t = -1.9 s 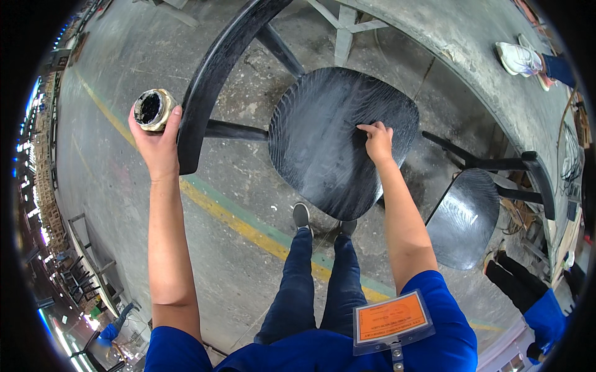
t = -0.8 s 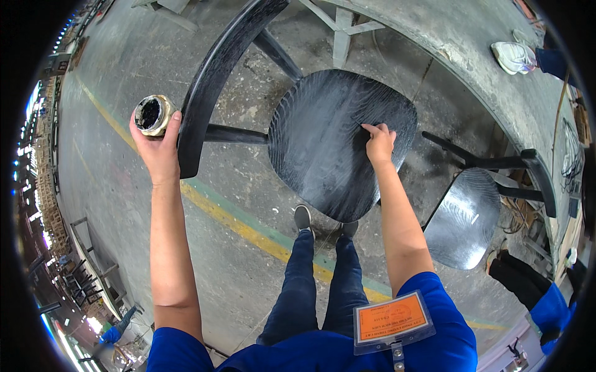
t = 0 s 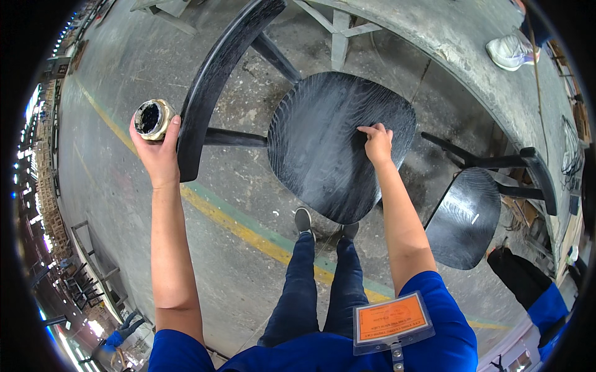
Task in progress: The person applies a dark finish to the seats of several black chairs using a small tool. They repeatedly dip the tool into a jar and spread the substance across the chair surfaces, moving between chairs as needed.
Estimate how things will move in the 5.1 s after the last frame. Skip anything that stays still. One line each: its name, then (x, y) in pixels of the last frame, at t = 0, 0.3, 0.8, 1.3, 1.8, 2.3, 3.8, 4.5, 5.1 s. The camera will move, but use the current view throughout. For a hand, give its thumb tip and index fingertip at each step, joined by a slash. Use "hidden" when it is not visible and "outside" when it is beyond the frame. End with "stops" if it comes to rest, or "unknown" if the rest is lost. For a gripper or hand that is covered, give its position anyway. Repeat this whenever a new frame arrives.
thin metal applicator tool: (361, 130) (362, 129) (364, 125) (364, 126) (366, 124) (367, 123) (370, 108) (367, 109) (371, 113)
right hand: (371, 137)/(360, 128) (372, 136)/(361, 128) (374, 135)/(363, 124) (374, 134)/(363, 124) (375, 133)/(365, 122) (376, 134)/(365, 123) (379, 118)/(368, 107) (375, 117)/(364, 109) (378, 123)/(368, 112)

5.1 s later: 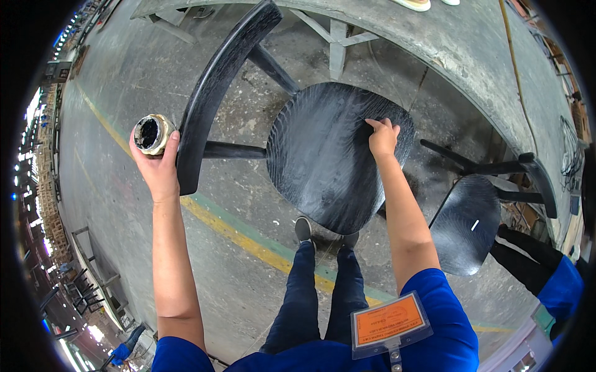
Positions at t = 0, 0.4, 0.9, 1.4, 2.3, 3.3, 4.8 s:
small jar of black finish: (154, 135) (155, 135) (154, 134) (154, 134) (153, 132) (153, 132) (208, 84)
thin metal applicator tool: (369, 123) (374, 120) (368, 125) (366, 127) (342, 167) (332, 158) (285, 278)
left hand: (174, 132)/(144, 122) (175, 132)/(145, 122) (174, 132)/(144, 122) (175, 133)/(145, 122) (175, 129)/(146, 121) (173, 128)/(145, 119) (221, 111)/(220, 70)
right hand: (377, 133)/(367, 122) (381, 130)/(372, 119) (376, 135)/(367, 124) (375, 135)/(365, 126) (356, 177)/(343, 168) (345, 168)/(333, 160) (285, 273)/(277, 271)

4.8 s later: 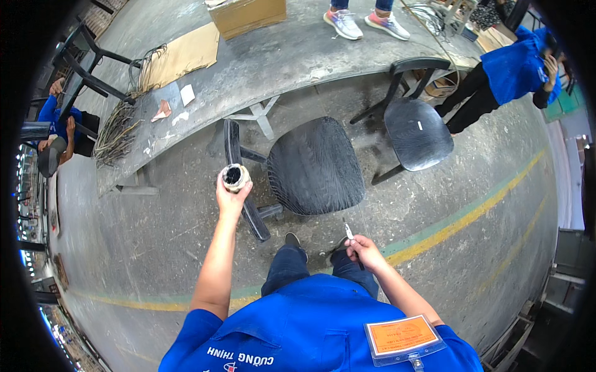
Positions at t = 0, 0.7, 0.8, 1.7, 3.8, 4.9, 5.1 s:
small jar of black finish: (235, 178) (357, 277) (351, 291) (303, 341) (290, 339) (287, 334) (286, 330)
thin metal applicator tool: (353, 244) (366, 253) (363, 271) (315, 334) (306, 332) (305, 326) (304, 322)
black wooden chair: (302, 169) (302, 169) (302, 169) (304, 195) (295, 201) (304, 192) (310, 188)
left hand: (253, 183)/(234, 168) (305, 207)/(302, 164) (256, 143)/(234, 116) (255, 176)/(245, 150) (224, 185)/(218, 160) (236, 163)/(235, 141) (251, 152)/(251, 133)
right hand: (350, 240)/(346, 245) (372, 256)/(357, 257) (368, 274)/(355, 273) (321, 336)/(312, 333) (310, 332)/(300, 330) (304, 327)/(296, 325) (304, 323)/(295, 320)

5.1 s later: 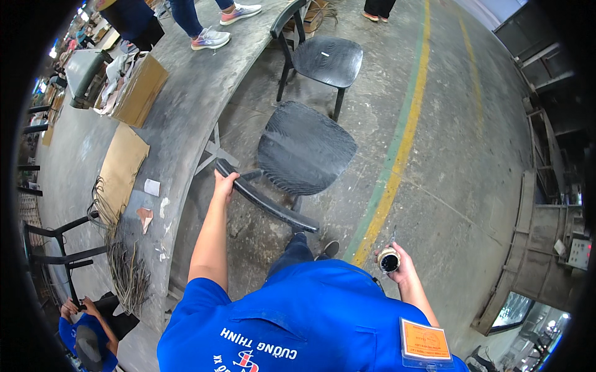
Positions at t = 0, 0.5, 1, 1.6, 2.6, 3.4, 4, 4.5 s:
small jar of black finish: (388, 261) (369, 234) (318, 149) (271, 121) (231, 139) (272, 98) stops
thin metal applicator tool: (393, 242) (376, 214) (330, 176) (292, 207) (315, 194) (332, 189) (331, 139) (322, 135)
left hand: (237, 174)/(224, 165) (270, 165)/(258, 140) (324, 160)/(317, 135) (279, 126)/(265, 109) (244, 141)/(226, 128) (284, 103)/(269, 91) (283, 101)/(271, 90) (278, 100)/(266, 90)
right hand: (394, 242)/(386, 247) (375, 216)/(363, 220) (331, 161)/(324, 163) (290, 205)/(285, 208) (317, 198)/(313, 192) (335, 194)/(331, 190) (334, 145)/(332, 140) (327, 140)/(322, 135)

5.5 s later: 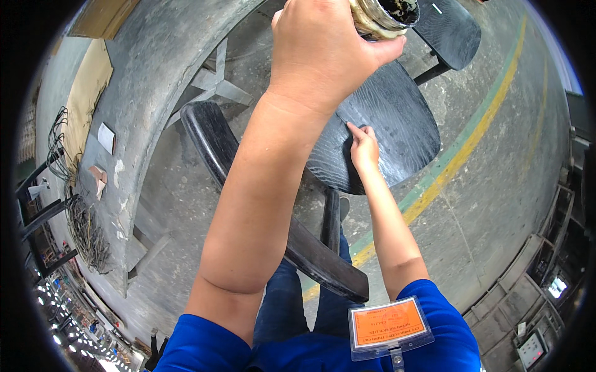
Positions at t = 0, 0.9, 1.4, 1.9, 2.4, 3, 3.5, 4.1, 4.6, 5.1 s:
small jar of black finish: (384, 16) (384, 18) (384, 18) (382, 22) (385, 22) (385, 23) (383, 21) (381, 21) (380, 22) (361, 13)
thin metal applicator tool: (346, 124) (345, 116) (349, 112) (347, 114) (334, 131) (329, 130) (331, 130) (330, 128) (332, 129) (332, 145)
left hand: (398, 27)/outside (399, 30)/outside (396, 36)/outside (395, 37)/outside (396, 30)/outside (398, 32)/outside (396, 34)/outside (395, 35)/outside (395, 35)/outside (390, 43)/outside
right hand: (355, 135)/(348, 125) (357, 127)/(347, 118) (360, 122)/(350, 116) (361, 121)/(349, 116) (346, 138)/(335, 133) (338, 140)/(329, 133) (341, 136)/(329, 132) (343, 133)/(330, 130) (345, 133)/(332, 131) (348, 154)/(334, 147)

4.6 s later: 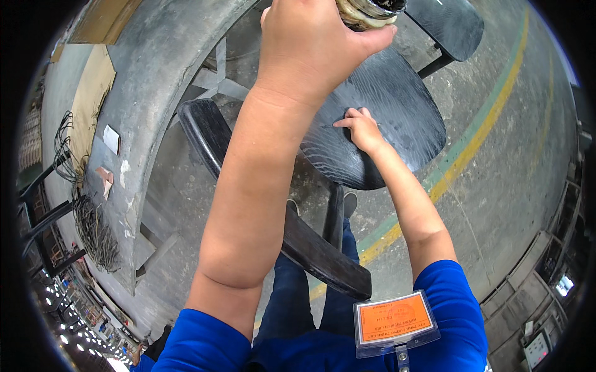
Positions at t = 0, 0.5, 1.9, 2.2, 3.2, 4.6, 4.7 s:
small jar of black finish: (371, 10) (352, 3) (324, 4) (324, 4) (329, 6) (336, 6) (335, 4)
thin metal applicator tool: (336, 125) (336, 140) (435, 133) (431, 132) (437, 133) (437, 123) (433, 123)
left hand: (387, 23)/outside (384, 31)/outside (351, 33)/outside (351, 33)/outside (357, 34)/outside (366, 35)/outside (365, 34)/outside
right hand: (349, 127)/(336, 127) (353, 149)/(339, 142) (437, 145)/(434, 135) (433, 143)/(430, 133) (438, 142)/(433, 133) (439, 134)/(434, 123) (437, 134)/(432, 124)

